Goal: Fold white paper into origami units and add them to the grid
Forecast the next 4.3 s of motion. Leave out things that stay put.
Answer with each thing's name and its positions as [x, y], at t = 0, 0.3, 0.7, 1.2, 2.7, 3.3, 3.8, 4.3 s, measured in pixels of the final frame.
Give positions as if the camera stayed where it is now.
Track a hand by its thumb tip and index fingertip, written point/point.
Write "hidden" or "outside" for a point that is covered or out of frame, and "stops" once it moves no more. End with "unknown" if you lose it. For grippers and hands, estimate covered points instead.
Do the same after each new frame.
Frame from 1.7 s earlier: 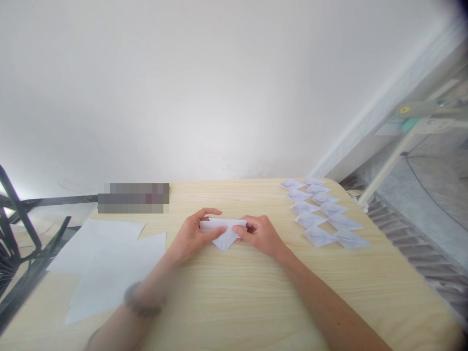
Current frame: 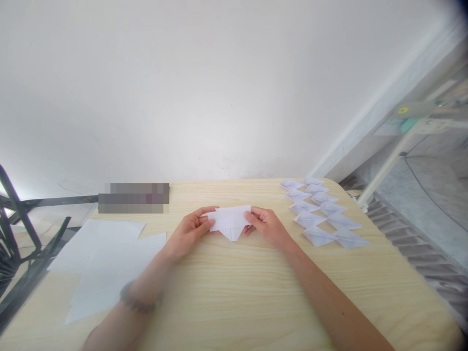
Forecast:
left hand: [217, 220]/[221, 209] [217, 220]/[214, 208] [214, 219]/[215, 215] [215, 228]/[225, 224] [218, 223]/[220, 220] [215, 220]/[216, 219] [215, 222]/[219, 212] [209, 228]/[232, 228]
right hand: [246, 215]/[239, 218] [242, 218]/[240, 223] [244, 219]/[239, 215] [246, 225]/[240, 221] [240, 220]/[235, 217] stops

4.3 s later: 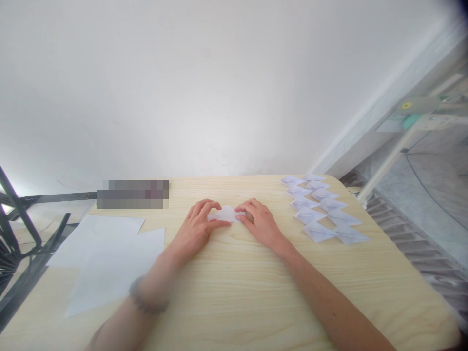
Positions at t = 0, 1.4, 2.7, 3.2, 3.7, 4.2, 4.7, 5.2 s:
left hand: [209, 224]/[231, 225] [209, 221]/[219, 226] [210, 221]/[219, 227] [214, 223]/[221, 221] [215, 222]/[221, 218] [221, 227]/[227, 225] [216, 225]/[219, 224] [213, 223]/[215, 222]
right hand: [239, 216]/[236, 212] [241, 215]/[237, 212] [253, 219]/[242, 201] [241, 224]/[235, 214] [237, 224]/[231, 216] [232, 227]/[223, 224] [241, 221]/[232, 220] [247, 218]/[240, 216]

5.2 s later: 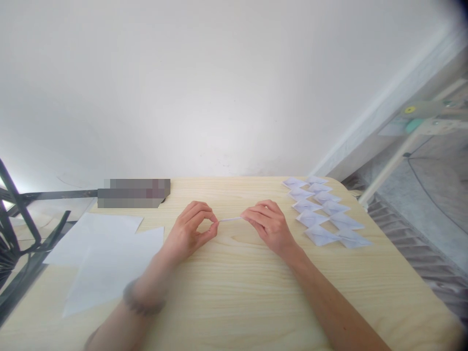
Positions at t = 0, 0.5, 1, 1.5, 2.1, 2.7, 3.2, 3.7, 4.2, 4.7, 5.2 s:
left hand: [215, 224]/[217, 223] [221, 227]/[224, 217] [223, 229]/[227, 228] [224, 230]/[228, 228] [218, 225]/[222, 224] [221, 229]/[223, 209] [220, 226]/[221, 211] [220, 226]/[221, 223] [218, 222]/[219, 218] [217, 221]/[220, 216] [220, 224]/[224, 221]
right hand: [249, 220]/[242, 217] [241, 224]/[233, 221] [237, 228]/[235, 228] [238, 229]/[237, 229] [244, 224]/[243, 221] [238, 226]/[236, 221] [241, 223]/[236, 224] [244, 221]/[235, 218] [245, 224]/[239, 216] [243, 228]/[237, 221] [244, 222]/[239, 218]

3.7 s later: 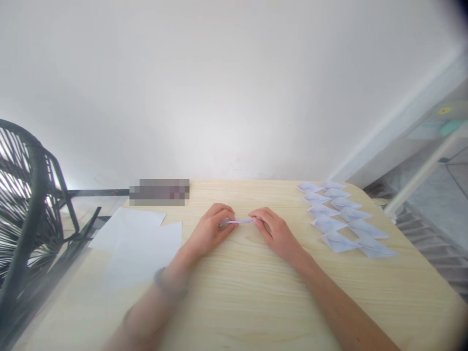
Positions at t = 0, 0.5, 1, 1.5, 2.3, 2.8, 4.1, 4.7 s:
folded white paper: [238, 221] [242, 218] [243, 215] [244, 217] [240, 222] [244, 220] [241, 219] [235, 234]

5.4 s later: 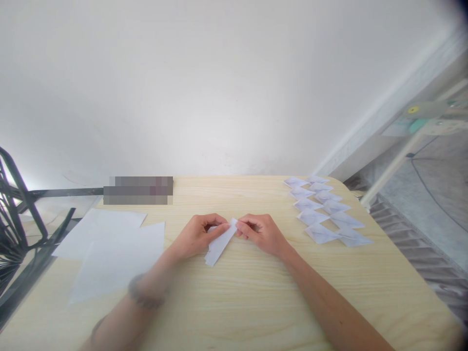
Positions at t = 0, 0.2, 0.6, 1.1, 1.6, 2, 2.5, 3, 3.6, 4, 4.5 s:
folded white paper: [220, 242] [218, 243] [216, 245] [213, 244] [214, 245] [217, 246] [214, 247] [220, 227] [223, 225] stops
left hand: [228, 227]/[229, 232] [227, 226]/[229, 232] [227, 225]/[228, 232] [225, 222]/[225, 232] [226, 226]/[226, 234] [227, 227]/[230, 234] [228, 231]/[232, 237] [226, 228]/[225, 212] [226, 234]/[227, 223] [227, 236]/[227, 228] [226, 237]/[226, 227]

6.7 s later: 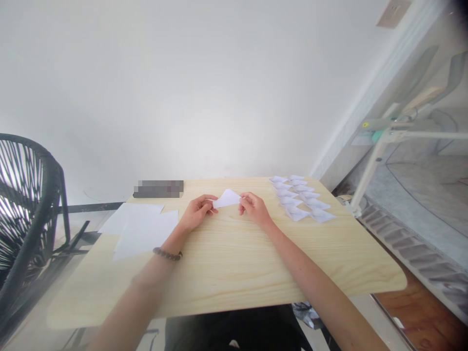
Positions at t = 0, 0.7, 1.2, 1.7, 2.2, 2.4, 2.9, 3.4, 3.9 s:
folded white paper: [228, 199] [228, 198] [226, 205] [225, 213] [219, 199] [217, 208] [220, 214] [221, 208] [224, 209]
left hand: [213, 204]/[217, 200] [214, 202]/[216, 200] [218, 209]/[221, 211] [220, 212]/[225, 209] [216, 202]/[218, 202] [215, 202]/[215, 208] [221, 209]/[219, 211] [219, 205]/[219, 205] [220, 207]/[221, 207]
right hand: [241, 200]/[238, 200] [240, 201]/[239, 200] [239, 202]/[236, 201] [237, 205]/[235, 203] [238, 203]/[234, 201] [238, 203]/[234, 202] [236, 208]/[233, 205] [235, 211]/[234, 209] [235, 213]/[234, 210]

